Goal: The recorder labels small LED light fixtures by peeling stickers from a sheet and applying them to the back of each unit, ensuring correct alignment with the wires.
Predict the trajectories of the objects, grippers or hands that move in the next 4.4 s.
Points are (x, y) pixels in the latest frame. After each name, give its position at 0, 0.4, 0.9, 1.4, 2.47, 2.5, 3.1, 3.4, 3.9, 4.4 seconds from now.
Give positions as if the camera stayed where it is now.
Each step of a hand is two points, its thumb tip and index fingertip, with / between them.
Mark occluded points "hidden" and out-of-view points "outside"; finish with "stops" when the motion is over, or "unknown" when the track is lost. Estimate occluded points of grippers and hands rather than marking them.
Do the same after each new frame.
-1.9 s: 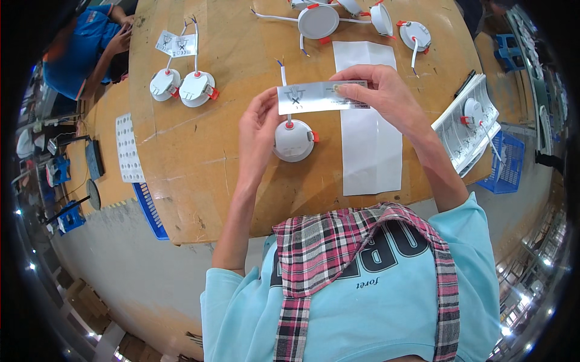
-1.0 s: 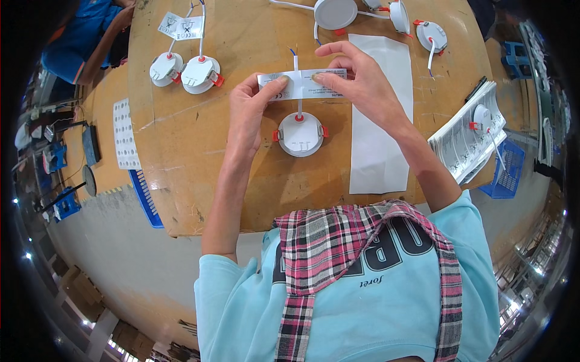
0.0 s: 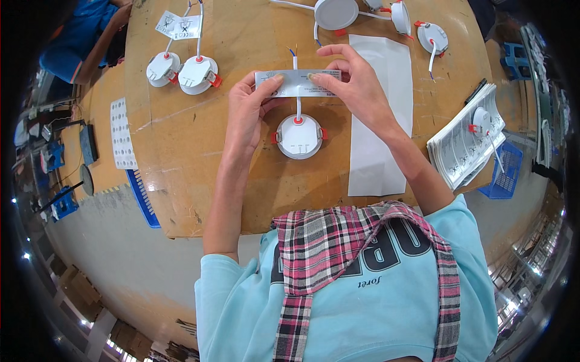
silver printed label sticker: (297, 83) (299, 83) (307, 90) (320, 80) (313, 94) (312, 94) (313, 97) (305, 113) (304, 119) (308, 110)
round white LED light with red clips: (299, 137) (299, 137) (302, 136) (310, 131) (307, 145) (307, 146) (309, 144) (306, 149) stops
left hand: (277, 77)/(281, 78) (277, 77)/(282, 77) (291, 79)/(298, 77) (316, 131)/(302, 109) (318, 146)/(306, 123) (319, 147)/(307, 124) (283, 122)/(286, 109) (308, 96)/(323, 80) (327, 106)/(340, 96) (307, 100)/(313, 96)
right hand: (314, 79)/(322, 57) (315, 79)/(323, 59) (313, 75)/(322, 62) (320, 71)/(331, 73) (326, 92)/(330, 88) (325, 94)/(329, 91) (331, 106)/(333, 97) (327, 122)/(327, 111) (328, 128)/(331, 116) (329, 118)/(332, 104)

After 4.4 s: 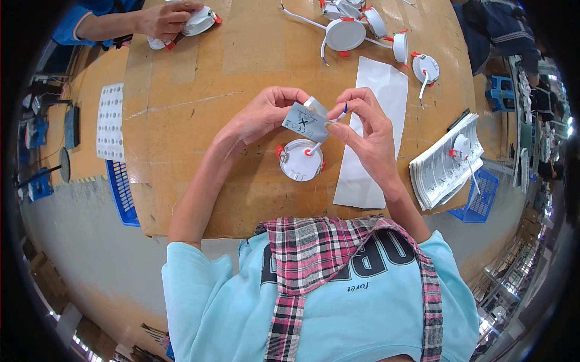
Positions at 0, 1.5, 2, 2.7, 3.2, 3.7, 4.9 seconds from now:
silver printed label sticker: (307, 121) (305, 131) (326, 140) (335, 144) (331, 127) (322, 116) (316, 114)
left hand: (307, 112)/(312, 109) (280, 97)/(295, 82) (315, 151)/(311, 147) (323, 134)/(320, 124) (315, 118)/(316, 117) (309, 107)/(306, 104) (301, 106)/(303, 103)
right hand: (327, 131)/(331, 118) (331, 142)/(340, 127) (338, 139)/(343, 132) (351, 144)/(353, 135) (354, 135)/(355, 95) (340, 125)/(344, 107) (334, 121)/(343, 101)

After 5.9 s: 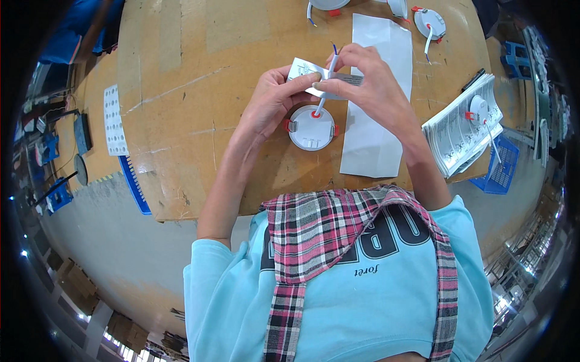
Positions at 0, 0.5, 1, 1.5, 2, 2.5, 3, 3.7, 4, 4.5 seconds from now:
silver printed label sticker: (317, 78) (328, 64) (329, 70) (339, 97) (321, 89) (323, 78) (318, 81) (329, 77) (336, 76) (357, 101)
round white LED light with red clips: (311, 129) (314, 117) (312, 120) (302, 127) (303, 124) (304, 122) (304, 123) (309, 117) (316, 125) (313, 105)
left hand: (312, 75)/(318, 75) (327, 118)/(308, 89) (328, 125)/(313, 100) (323, 76)/(338, 64) (342, 80)/(352, 74) (317, 68)/(320, 70) (315, 68)/(318, 70) (321, 108)/(320, 93) (325, 104)/(319, 99) (285, 75)/(294, 59)
right hand: (324, 86)/(336, 72) (332, 70)/(349, 72) (336, 77)/(346, 71) (337, 89)/(339, 80) (345, 93)/(347, 83) (344, 86)/(348, 79) (341, 87)/(346, 81) (342, 91)/(346, 73) (346, 93)/(348, 69) (366, 118)/(355, 60)

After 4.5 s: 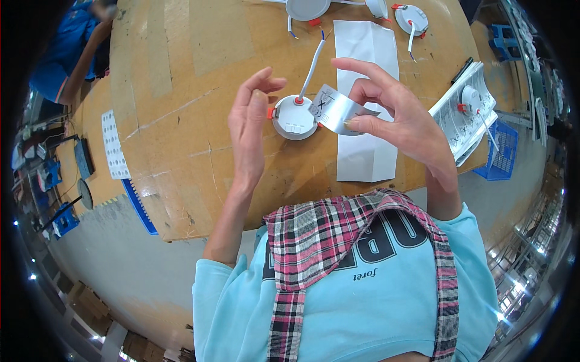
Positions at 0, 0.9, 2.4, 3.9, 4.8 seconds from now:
silver printed label sticker: (341, 111) (327, 106) (313, 69) (321, 71) (318, 89)
round white LED light with red clips: (295, 118) (295, 118) (295, 118) (307, 128) (308, 139)
left hand: (268, 95)/(277, 75) (301, 102)/(301, 94) (293, 59)/(296, 60) (305, 63)/(307, 64) (317, 143)/(302, 118)
right hand: (351, 127)/(334, 70) (344, 120)/(344, 72) (325, 78)/(329, 64) stops

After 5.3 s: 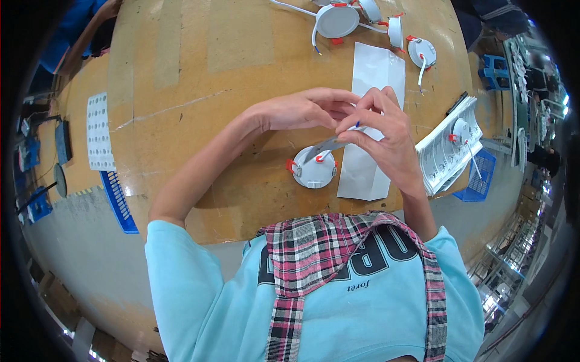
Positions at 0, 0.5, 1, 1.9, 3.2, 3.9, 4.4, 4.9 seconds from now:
silver printed label sticker: (324, 147) (340, 129) (341, 118) (340, 114) (336, 114) stops
round white LED light with red clips: (314, 167) (320, 159) (322, 156) stops
left hand: (337, 123)/(361, 100) (344, 123)/(352, 119) (335, 114)/(334, 113) (330, 108)/(334, 108) (329, 109)/(320, 114) (325, 109)/(320, 114) (337, 112)/(330, 114) (333, 112)/(327, 116)
right hand: (340, 139)/(344, 128) (356, 141)/(361, 130) (355, 126)/(363, 120) (355, 116)/(360, 116) (353, 117)/(361, 108) (351, 119)/(358, 112) (348, 120)/(349, 108) (352, 119)/(347, 122)

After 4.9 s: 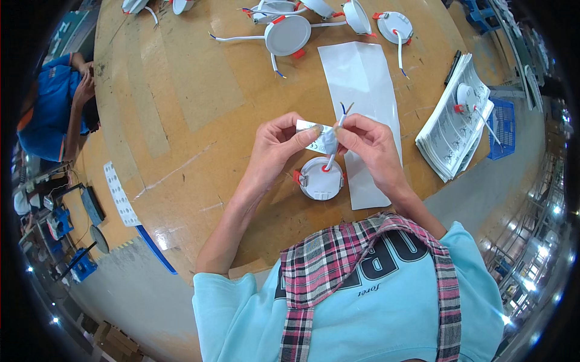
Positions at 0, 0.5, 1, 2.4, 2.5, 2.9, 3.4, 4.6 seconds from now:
silver printed label sticker: (318, 138) (318, 134) (325, 123) (194, 46) (194, 46) (194, 46) (194, 46) hidden
round white LED light with red clips: (321, 178) (314, 178) (317, 196) (211, 92) stops
white sticker backing sheet: (366, 123) (366, 123) (366, 123) (351, 120) (340, 124) (289, 151) (160, 281) (238, 125)
left hand: (315, 133)/(313, 137) (312, 128)/(312, 129) (327, 161)/(332, 173) (276, 136)/(257, 115) (308, 148)/(289, 123) (288, 153)/(298, 144) (151, 291)/(146, 287) (242, 150)/(239, 139)
right hand: (338, 133)/(334, 136) (339, 124)/(335, 136) (347, 125)/(342, 113) (350, 140)/(358, 113) (346, 143)/(351, 113) (318, 187)/(306, 153) (227, 219)/(207, 211) (247, 267)/(229, 268)

